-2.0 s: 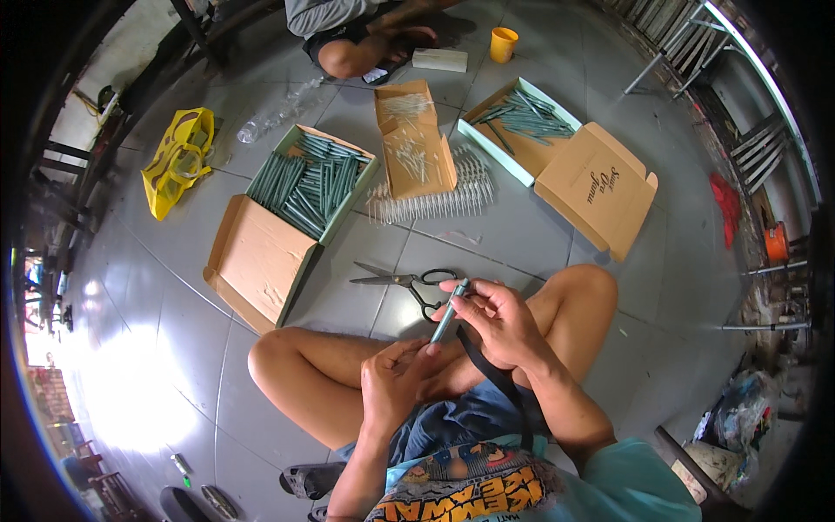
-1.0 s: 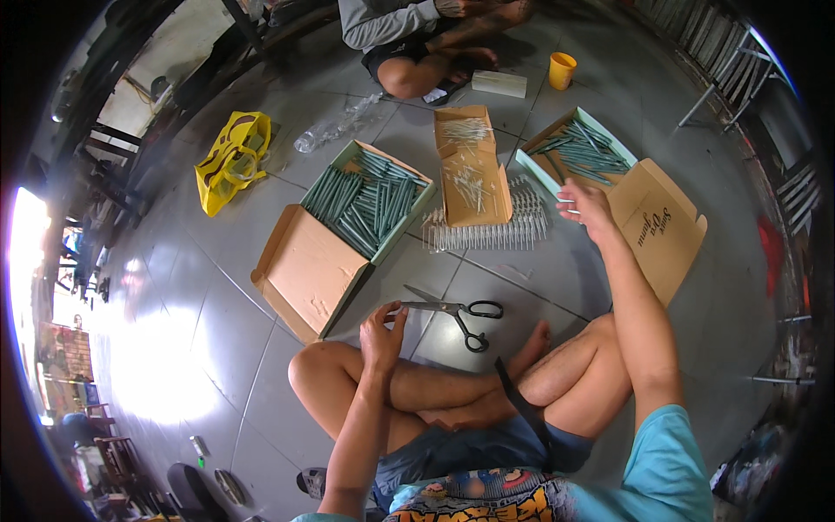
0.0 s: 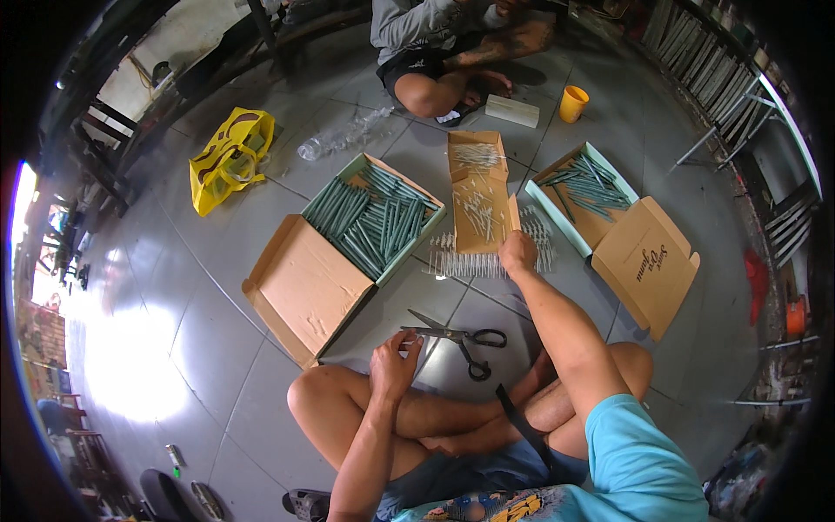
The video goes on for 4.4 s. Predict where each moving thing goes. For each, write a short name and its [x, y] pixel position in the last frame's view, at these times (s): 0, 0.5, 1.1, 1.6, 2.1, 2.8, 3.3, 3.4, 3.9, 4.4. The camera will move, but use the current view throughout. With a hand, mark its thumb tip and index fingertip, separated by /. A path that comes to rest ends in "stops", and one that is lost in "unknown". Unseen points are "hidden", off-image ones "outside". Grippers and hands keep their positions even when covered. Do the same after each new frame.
thin white stick in clear plastic wrapper: hidden hidden hidden hidden [426, 258] [464, 395] [473, 407] [471, 406] [439, 411] [468, 403]
left hand: [418, 341]/[411, 334] [418, 342]/[409, 333] [419, 344]/[408, 333] [418, 344]/[408, 333] [380, 330]/[382, 318] [422, 398]/[435, 370] [449, 404]/[452, 391] [447, 403]/[448, 394] [409, 419]/[416, 406] [459, 411]/[467, 403]
right hand: [501, 241]/[510, 244] [505, 242]/[512, 245] [513, 240]/[516, 244] [510, 240]/[510, 246] [442, 266]/[445, 278] [491, 430]/[488, 418] [496, 438]/[491, 416] [495, 436]/[491, 418] [516, 417]/[514, 408] [526, 405]/[503, 400]

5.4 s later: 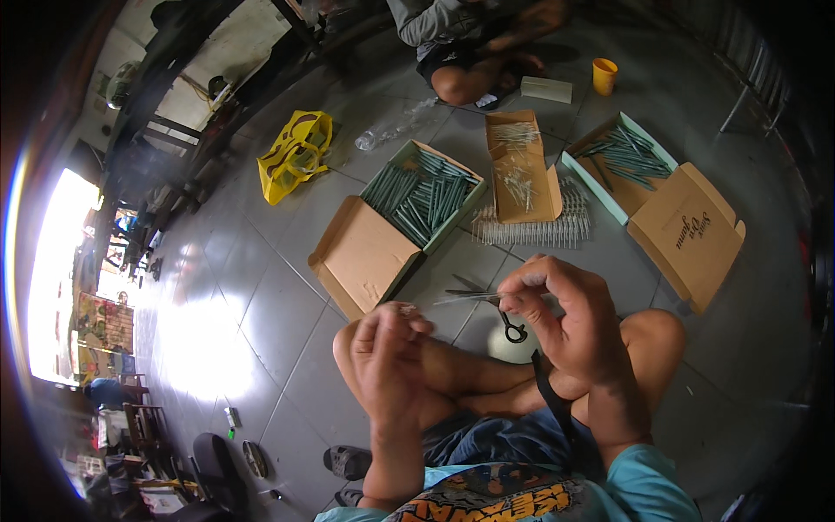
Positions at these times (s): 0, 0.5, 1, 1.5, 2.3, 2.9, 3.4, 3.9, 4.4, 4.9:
thin white stick in clear plastic wrapper: [470, 298] [492, 326] [491, 324] [490, 323] [492, 325] [503, 337] [503, 338] [503, 335] stops
left hand: [382, 318]/[397, 310] [480, 329]/[497, 330] [471, 326]/[477, 323] [478, 329]/[482, 326] [480, 332]/[482, 322] [490, 349]/[490, 333] [487, 347]/[492, 335] stops
right hand: [511, 295]/[513, 291] [514, 347]/[503, 327] [510, 327]/[506, 311] [513, 333]/[500, 324] [508, 328]/[496, 319] [518, 354]/[505, 338] [516, 352]/[504, 338] [517, 345]/[504, 330] [515, 346]/[503, 330] [510, 340]/[507, 333]

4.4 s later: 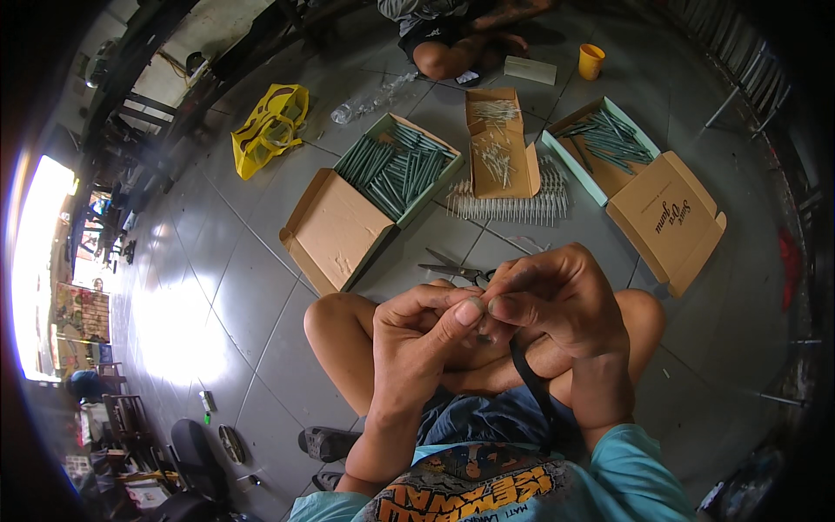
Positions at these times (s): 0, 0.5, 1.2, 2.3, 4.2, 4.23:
thin white stick in clear plastic wrapper: [484, 300] [482, 299] [480, 298] [477, 293] [467, 291] [466, 291]
left hand: [466, 311]/[474, 299] [466, 310]/[471, 300] [462, 309]/[468, 295] [460, 305]/[467, 292] [450, 292]/[459, 278] [450, 292]/[459, 279]
right hand: [498, 315]/[484, 299] [492, 309]/[489, 302] [496, 309]/[482, 294] [494, 301]/[478, 297] [481, 295]/[466, 289] [481, 295]/[466, 288]

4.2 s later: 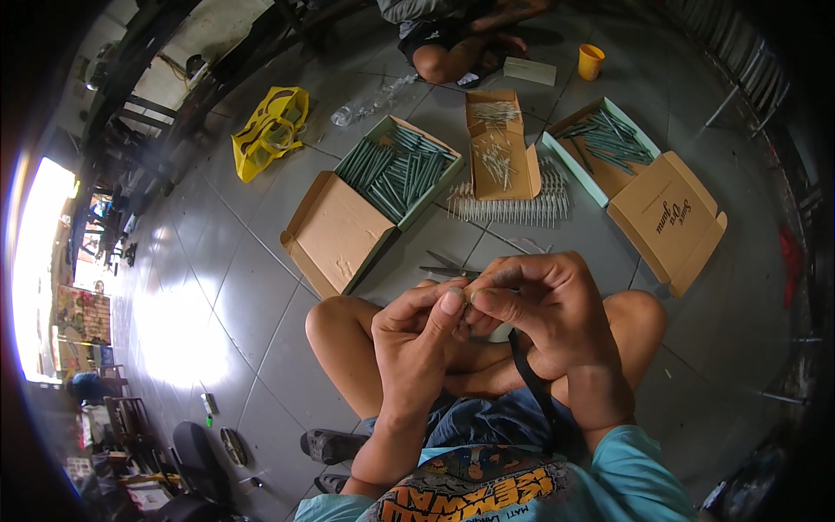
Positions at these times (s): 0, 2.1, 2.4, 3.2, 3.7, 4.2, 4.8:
thin white stick in clear plastic wrapper: [467, 295] [467, 294] [467, 294] [461, 275] stops
right hand: [482, 299]/[467, 292] [483, 296]/[466, 291] [482, 296]/[466, 293] [487, 278]/[477, 276] [480, 282]/[475, 278] [480, 283]/[479, 272] [471, 289]/[477, 275]

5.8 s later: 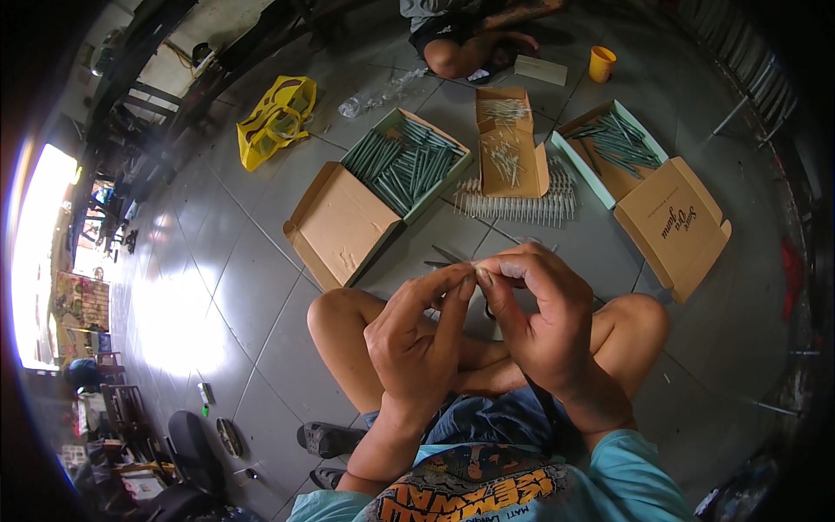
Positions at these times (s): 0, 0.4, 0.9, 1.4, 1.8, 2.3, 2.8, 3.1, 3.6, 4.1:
left hand: [463, 285]/[456, 271] [460, 285]/[452, 277] [461, 282]/[454, 275] [464, 283]/[457, 273] [458, 280]/[454, 275] [456, 282]/[451, 276] [454, 283]/[449, 276] [451, 283]/[449, 274] [441, 274]/[440, 267] [461, 272]/[462, 260]
right hand: [486, 278]/[490, 266] [482, 281]/[485, 268] [485, 280]/[487, 264] [483, 277]/[487, 264] [483, 279]/[486, 265] [480, 280]/[483, 265] [485, 272]/[488, 265] [487, 269]/[490, 263] [494, 261]/[495, 259] [481, 274]/[484, 262]

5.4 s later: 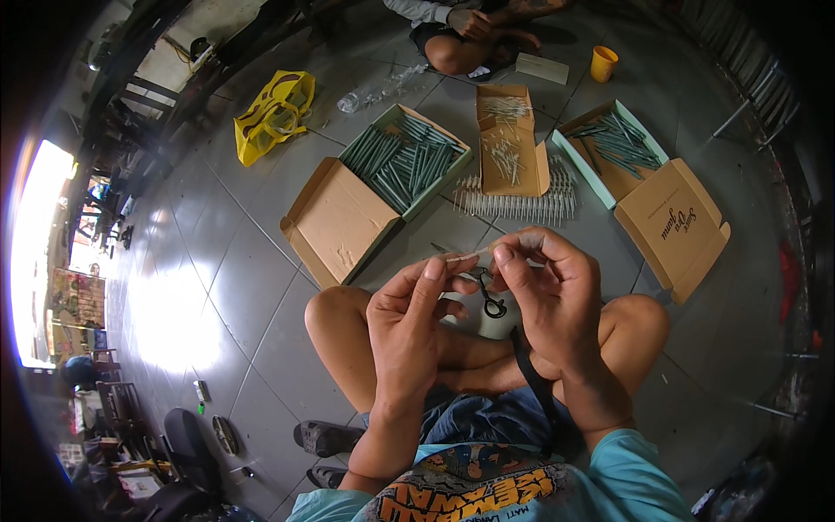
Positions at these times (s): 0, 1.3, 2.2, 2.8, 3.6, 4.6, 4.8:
thin white stick in clear plastic wrapper: [467, 256] [446, 252] stops
left hand: [431, 266]/[454, 259] [410, 265]/[436, 256] [408, 266]/[434, 256] [405, 266]/[431, 257] [401, 266]/[427, 259] stops
right hand: [502, 252]/[494, 253] [519, 237]/[509, 239] [523, 232]/[512, 234] [526, 230]/[515, 232] [529, 228]/[516, 231] [536, 222]/[524, 226] [536, 223]/[525, 225]

